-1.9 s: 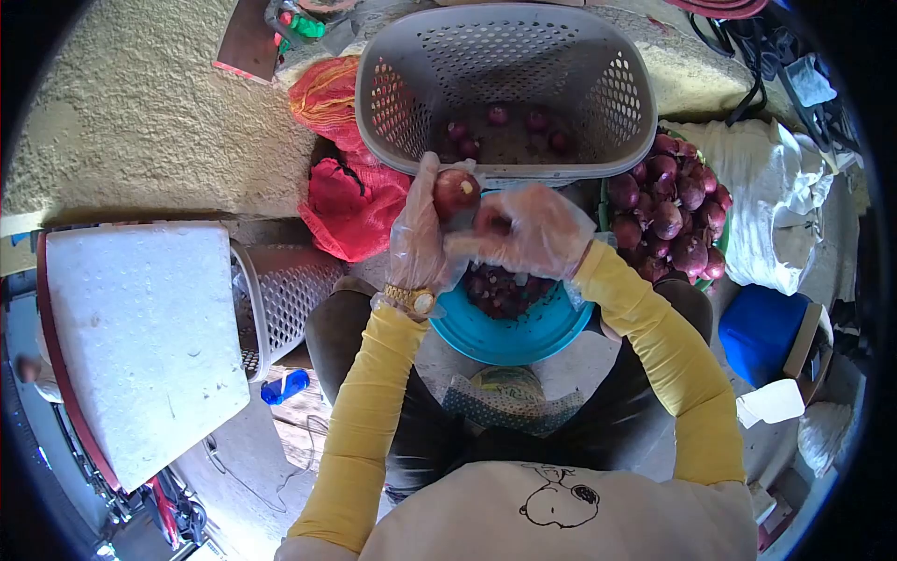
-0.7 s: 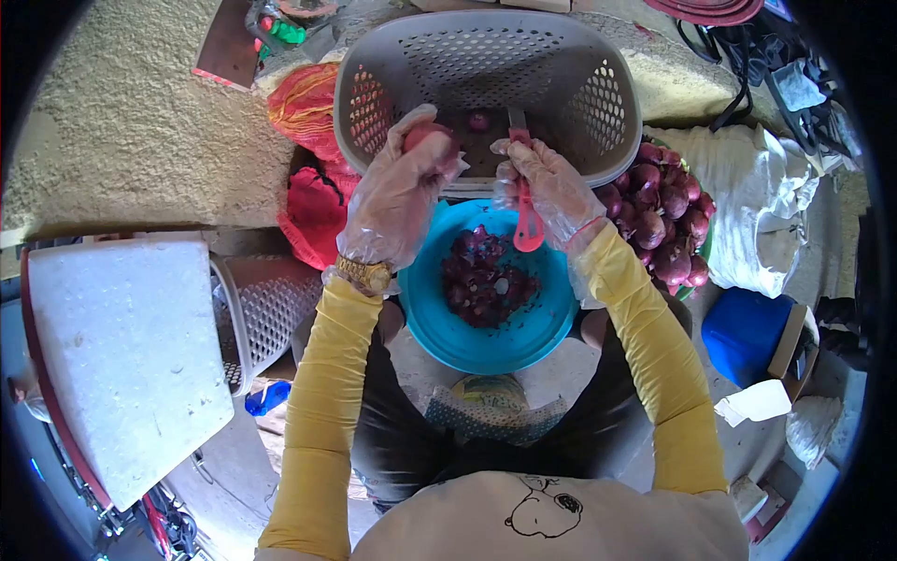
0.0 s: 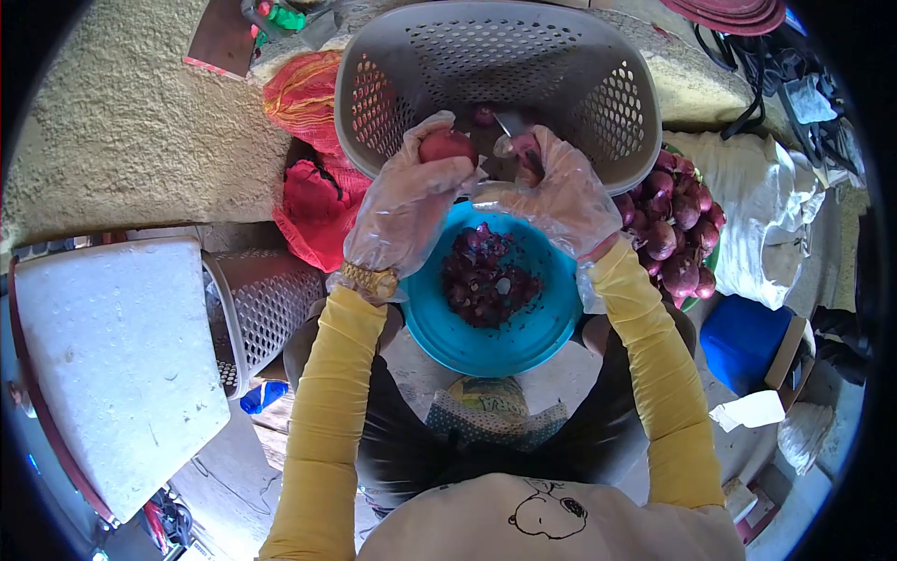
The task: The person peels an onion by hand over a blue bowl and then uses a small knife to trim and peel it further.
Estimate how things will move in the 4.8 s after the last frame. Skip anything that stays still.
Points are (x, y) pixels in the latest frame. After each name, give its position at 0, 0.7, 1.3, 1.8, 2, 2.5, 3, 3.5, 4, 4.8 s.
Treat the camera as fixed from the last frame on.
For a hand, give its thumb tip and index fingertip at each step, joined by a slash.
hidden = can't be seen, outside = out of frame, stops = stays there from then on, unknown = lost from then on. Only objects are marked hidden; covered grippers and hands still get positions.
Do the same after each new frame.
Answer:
red onion: (447, 151) (457, 161) (462, 164) (462, 161) (461, 158) (461, 142) (479, 112) (488, 106) (470, 109) (465, 112)
small knife with pink handle: (521, 151) (522, 166) (514, 167) (514, 164) (515, 163) (518, 154) (531, 137) (535, 136) (522, 132) (514, 143)
left hand: (460, 169)/(452, 120) (484, 190)/(467, 127) (488, 191)/(470, 128) (486, 184)/(472, 124) (476, 180)/(468, 122) (468, 163)/(457, 101) (455, 119)/(482, 83) (446, 105)/(497, 77) (439, 106)/(471, 80) (425, 106)/(477, 93)
right hand: (479, 191)/(509, 158) (485, 203)/(519, 160) (489, 205)/(512, 158) (489, 200)/(510, 151) (488, 195)/(517, 151) (478, 180)/(515, 152) (481, 159)/(528, 147) (488, 146)/(531, 137) (469, 151)/(519, 147) (467, 155)/(505, 141)

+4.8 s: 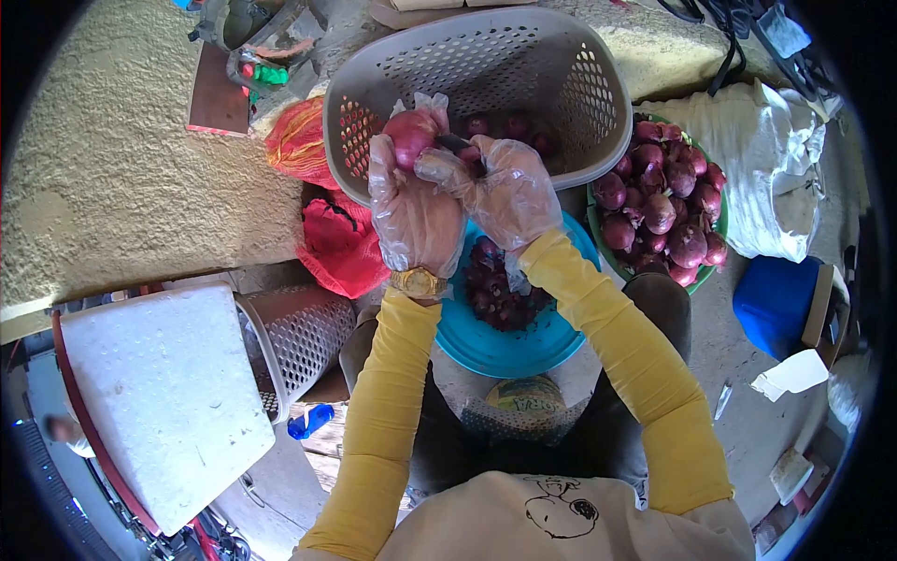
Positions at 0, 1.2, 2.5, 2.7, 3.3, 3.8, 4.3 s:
red onion: (411, 139) (392, 147) (400, 149) stops
small knife with pink handle: (471, 153) (463, 162) (461, 161) (463, 161) (461, 166) (457, 174) (459, 161)
left hand: (374, 143)/(418, 119) (341, 153)/(399, 120) (347, 157)/(410, 117) (360, 152)/(404, 132) (365, 154)/(400, 136) (355, 154)/(409, 126) (372, 151)/(406, 134)
right hand: (425, 174)/(467, 152) (409, 194)/(441, 163) (411, 184)/(444, 167) (419, 181)/(444, 167) (415, 187)/(444, 170) (417, 203)/(438, 170) (414, 192)/(446, 165)

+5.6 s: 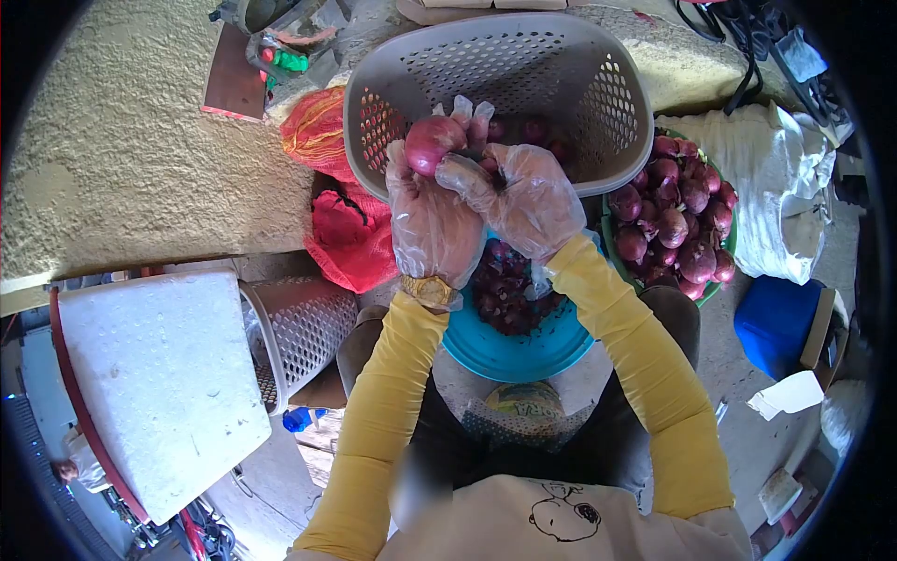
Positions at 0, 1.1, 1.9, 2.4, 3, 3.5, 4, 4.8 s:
red onion: (433, 144) (425, 167) (439, 180) (434, 184) (440, 186) (446, 189) (431, 188) (431, 184)
small knife with pink handle: (489, 163) (517, 160) (493, 177) (499, 179) (496, 180) (498, 183) (489, 181) (473, 182)
left hand: (393, 146)/(439, 125) (453, 204)/(430, 124) (462, 228)/(453, 139) (459, 227)/(451, 139) (465, 234)/(458, 142) (416, 172)/(462, 137) (473, 192)/(441, 144) (447, 188)/(435, 151)
right hand: (439, 186)/(468, 168) (480, 201)/(506, 147) (457, 212)/(491, 181) (462, 218)/(488, 187) (458, 208)/(486, 194) (460, 208)/(480, 202) (452, 237)/(467, 170) (433, 224)/(454, 164)

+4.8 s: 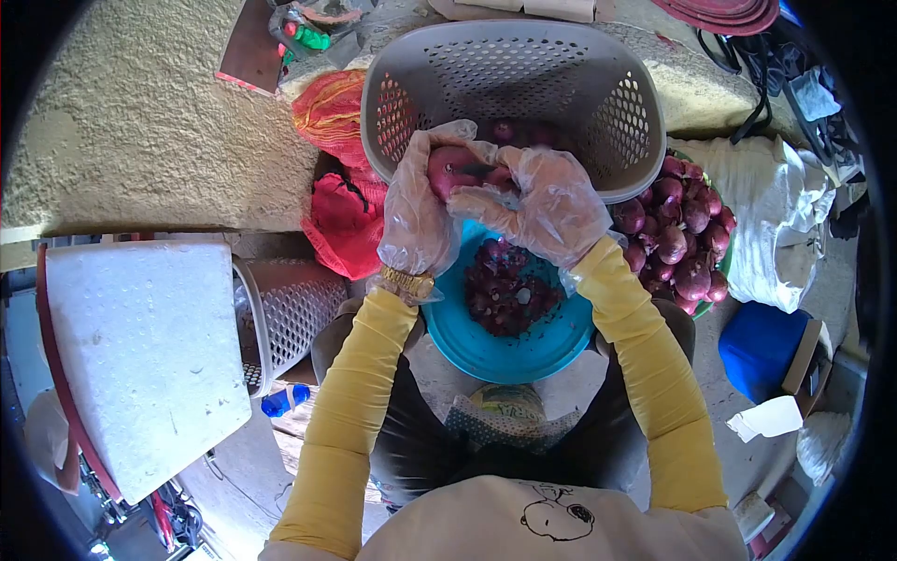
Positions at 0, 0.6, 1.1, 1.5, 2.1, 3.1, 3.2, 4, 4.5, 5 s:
small knife with pink handle: (498, 175) (500, 176) (508, 164) (509, 179) (511, 182) (512, 197) (507, 198) (508, 180) (510, 178) (507, 186)
left hand: (470, 179)/(462, 140) (407, 122)/(481, 149) (418, 123)/(476, 133) (440, 138)/(478, 162) (444, 137)/(482, 163) (460, 162)/(476, 158) (451, 158)/(468, 152) (447, 149)/(470, 153) (450, 156)/(471, 140) (427, 136)/(471, 145)
right hand: (456, 211)/(480, 156) (459, 238)/(488, 175) (465, 203)/(497, 168) (473, 224)/(508, 172) (479, 215)/(511, 172) (480, 219)/(510, 192) (475, 226)/(506, 194) (473, 213)/(513, 183) (468, 199)/(509, 188) (470, 214)/(509, 191)

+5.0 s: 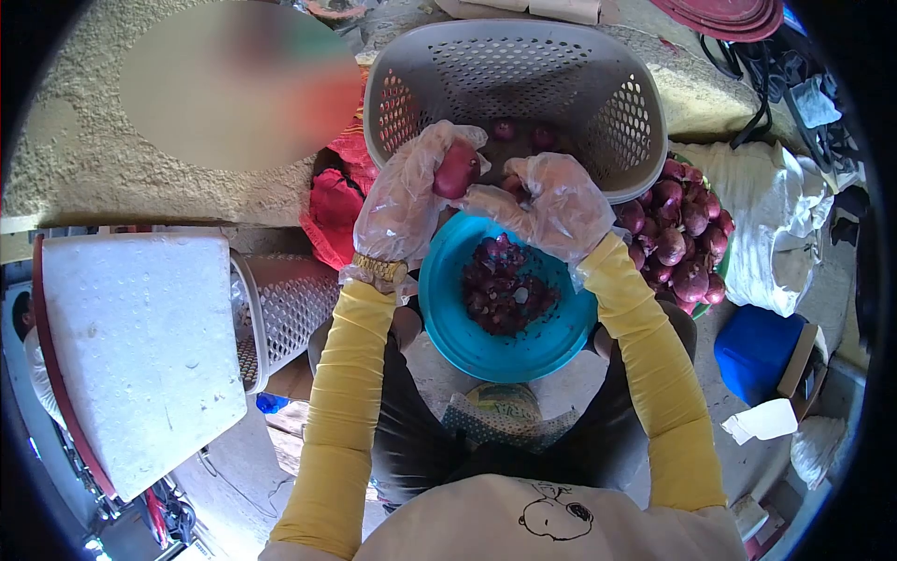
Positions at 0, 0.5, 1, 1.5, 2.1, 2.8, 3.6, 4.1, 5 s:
left hand: (434, 132)/(477, 142) (454, 140)/(473, 142) (463, 147)/(477, 142) (457, 144)/(473, 142) (457, 138)/(482, 142) (460, 144)/(483, 146) (469, 145)/(483, 137) (469, 156)/(478, 138) (439, 130)/(478, 123)
right hand: (474, 211)/(512, 189) (473, 199)/(516, 171) (474, 186)/(505, 188) (471, 209)/(507, 182) (472, 199)/(513, 177) (473, 187)/(500, 197) (468, 195)/(509, 188) (467, 191)/(508, 186) (469, 193)/(505, 175)

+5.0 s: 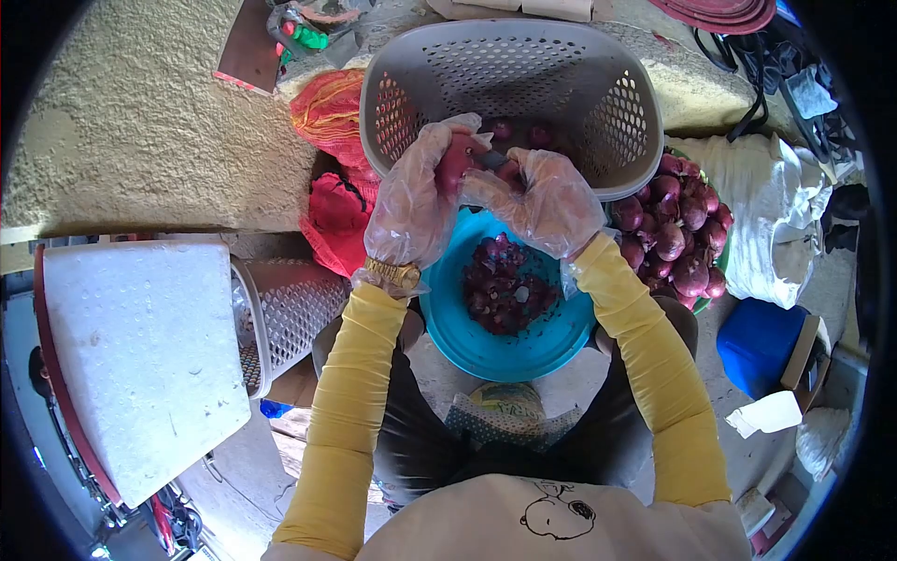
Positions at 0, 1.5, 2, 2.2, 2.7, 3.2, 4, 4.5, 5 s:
left hand: (434, 132)/(473, 124) (452, 135)/(478, 125) (444, 133)/(478, 124) (444, 134)/(478, 125) (445, 134)/(480, 127) (448, 136)/(479, 128) (434, 131)/(471, 125) (438, 130)/(473, 121) (444, 132)/(476, 124)

